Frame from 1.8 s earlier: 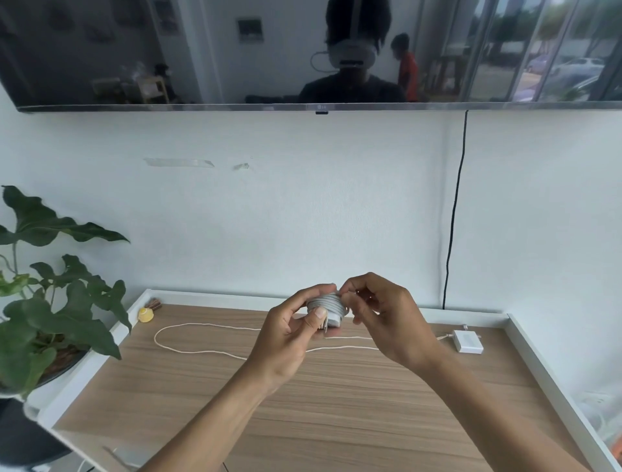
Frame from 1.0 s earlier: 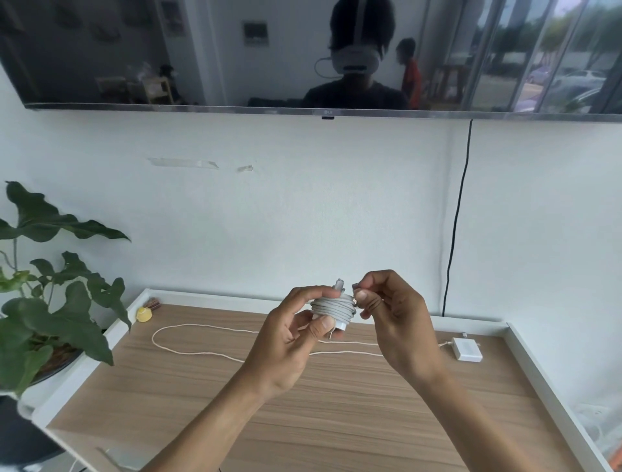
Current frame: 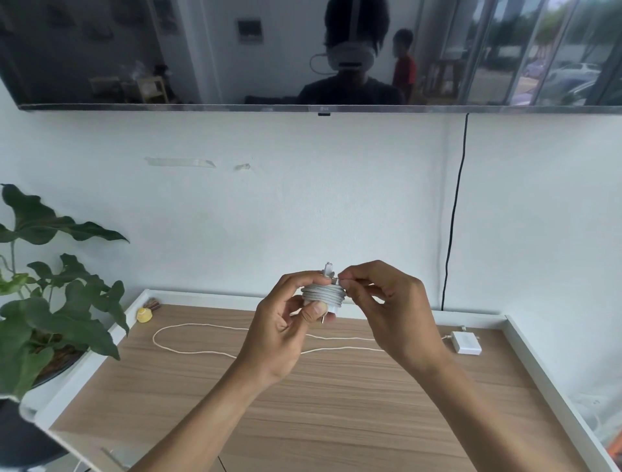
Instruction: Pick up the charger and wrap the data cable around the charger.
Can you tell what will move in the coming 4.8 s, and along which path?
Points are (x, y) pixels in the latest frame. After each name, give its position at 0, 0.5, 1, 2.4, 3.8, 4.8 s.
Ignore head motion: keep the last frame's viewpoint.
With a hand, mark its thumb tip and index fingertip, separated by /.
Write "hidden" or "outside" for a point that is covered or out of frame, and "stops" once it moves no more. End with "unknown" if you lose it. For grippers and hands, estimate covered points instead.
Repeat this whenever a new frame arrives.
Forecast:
small white charger with coiled cable: (325, 295) (323, 301) (325, 297) (316, 285) (315, 274) (323, 277)
left hand: (323, 301)/(327, 280) (325, 307)/(328, 284) (322, 302)/(330, 279) (318, 286)/(323, 273) (314, 278)/(322, 264) (323, 280)/(330, 266)
right hand: (348, 282)/(338, 278) (344, 291)/(330, 286) (344, 284)/(337, 281) (337, 273)/(333, 272) (323, 284)/(321, 259) (332, 286)/(332, 266)

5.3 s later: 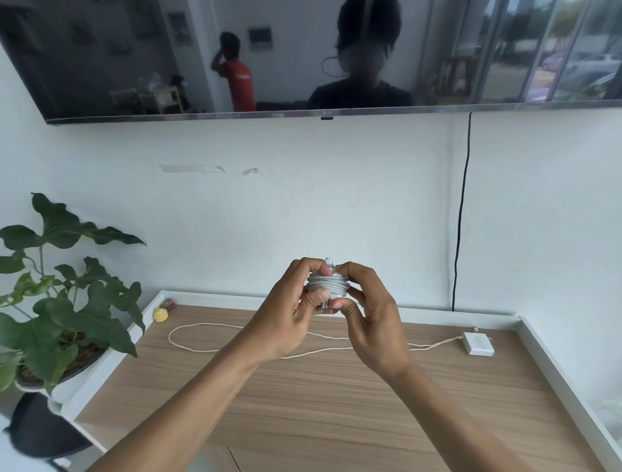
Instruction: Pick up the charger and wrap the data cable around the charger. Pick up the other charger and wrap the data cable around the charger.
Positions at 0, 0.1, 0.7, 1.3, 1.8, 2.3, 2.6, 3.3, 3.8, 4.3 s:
small white charger with coiled cable: (328, 284) (328, 283) (318, 299) (263, 335) (248, 390) (258, 398) (264, 409) stops
left hand: (327, 287)/(333, 275) (328, 286)/(333, 271) (316, 317)/(312, 277) (256, 358)/(254, 323) (239, 406)/(243, 376) (249, 411)/(251, 386) (244, 417)/(247, 383) (318, 332)/(320, 336) (415, 337)/(410, 343) (478, 337)/(476, 324)
right hand: (337, 293)/(336, 271) (333, 294)/(338, 267) (321, 318)/(329, 273) (272, 351)/(270, 306) (251, 403)/(250, 358) (262, 410)/(264, 368) (279, 411)/(276, 375) (338, 341)/(338, 347) (468, 360)/(467, 357) (514, 347)/(517, 341)

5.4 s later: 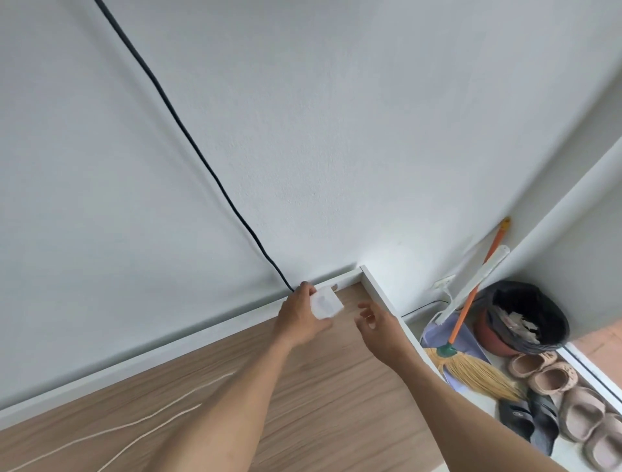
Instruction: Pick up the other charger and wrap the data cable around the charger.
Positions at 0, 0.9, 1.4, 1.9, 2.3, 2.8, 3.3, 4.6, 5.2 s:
large square white charger with cable: (326, 304) (216, 127) outside outside outside outside outside outside outside
left hand: (332, 321)/(316, 298) (13, 253)/outside outside outside unknown
right hand: (358, 317)/(357, 307) (268, 244)/(253, 283) outside unknown

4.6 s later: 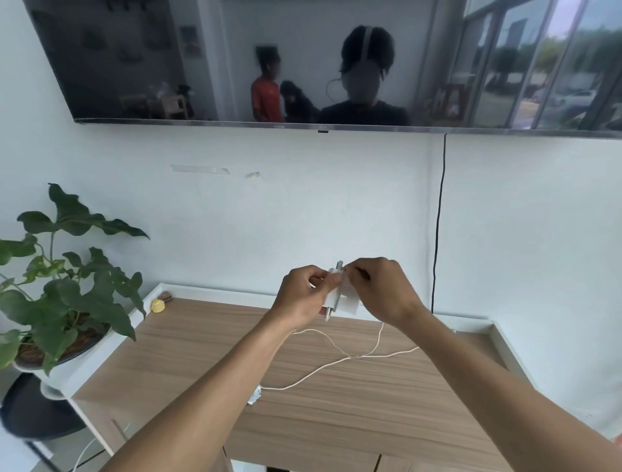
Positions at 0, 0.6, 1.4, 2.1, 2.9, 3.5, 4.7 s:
large square white charger with cable: (342, 292) (343, 260) (347, 257) (342, 301) (330, 278) (341, 259) (338, 305)
left hand: (339, 275)/(334, 283) (330, 245)/(334, 263) (333, 238)/(340, 255) (337, 280)/(339, 283) (325, 258)/(324, 272) (327, 242)/(330, 271) (332, 282)/(328, 287)
right hand: (355, 270)/(356, 287) (348, 285)/(339, 267) (345, 282)/(340, 288) (362, 297)/(371, 304) (340, 269)/(339, 282) (349, 292)/(341, 280) (350, 280)/(348, 293)

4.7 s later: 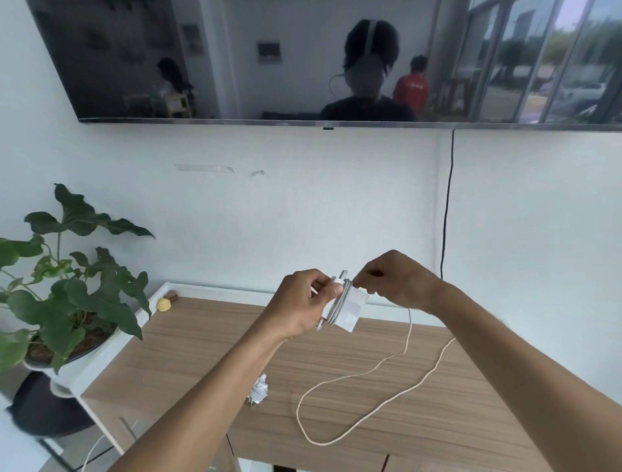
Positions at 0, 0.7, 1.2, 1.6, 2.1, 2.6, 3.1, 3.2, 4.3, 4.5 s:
large square white charger with cable: (345, 306) (345, 270) (357, 275) (345, 275) (350, 286) (340, 312) (341, 298) (340, 293) (350, 295) (346, 286)
left hand: (338, 282)/(335, 287) (332, 248)/(332, 269) (343, 252)/(347, 272) (332, 252)/(337, 270) (339, 246)/(358, 267) (333, 274)/(329, 303) (334, 265)/(327, 282) (329, 259)/(325, 279) (339, 276)/(338, 288) (331, 270)/(332, 284)
right hand: (357, 280)/(355, 293) (355, 306)/(344, 287) (353, 299)/(362, 320) (344, 298)/(352, 315) (349, 301)/(361, 316) (358, 303)/(378, 316) (357, 276)/(366, 291) (357, 273)/(362, 288) (363, 299)/(353, 280) (365, 314)/(354, 298)

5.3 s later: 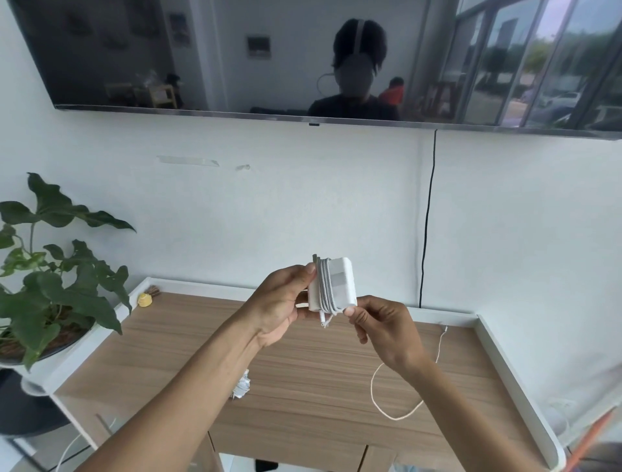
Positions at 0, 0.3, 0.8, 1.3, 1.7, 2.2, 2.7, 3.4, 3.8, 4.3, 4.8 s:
large square white charger with cable: (332, 285) (337, 328) (325, 320) (322, 288) (333, 284) (332, 281) (341, 287) (339, 314) (328, 288) (332, 277) (336, 276)
left hand: (316, 266)/(329, 282) (333, 302)/(333, 310) (321, 295)/(315, 300) (311, 265)/(312, 287) (329, 273)/(329, 279) (319, 270)/(327, 280) (332, 272)/(339, 278) (334, 294)/(334, 294) (320, 269)/(320, 273) (319, 263)/(328, 276) (324, 262)/(333, 271)
right hand: (344, 308)/(348, 321) (350, 309)/(357, 325) (342, 292)/(344, 307) (334, 296)/(321, 289) (349, 294)/(336, 279) (354, 311)/(346, 301) (355, 305)/(355, 311) (356, 293)/(369, 315) (348, 288)/(338, 277) (352, 308)/(346, 307) (348, 301)/(348, 311)

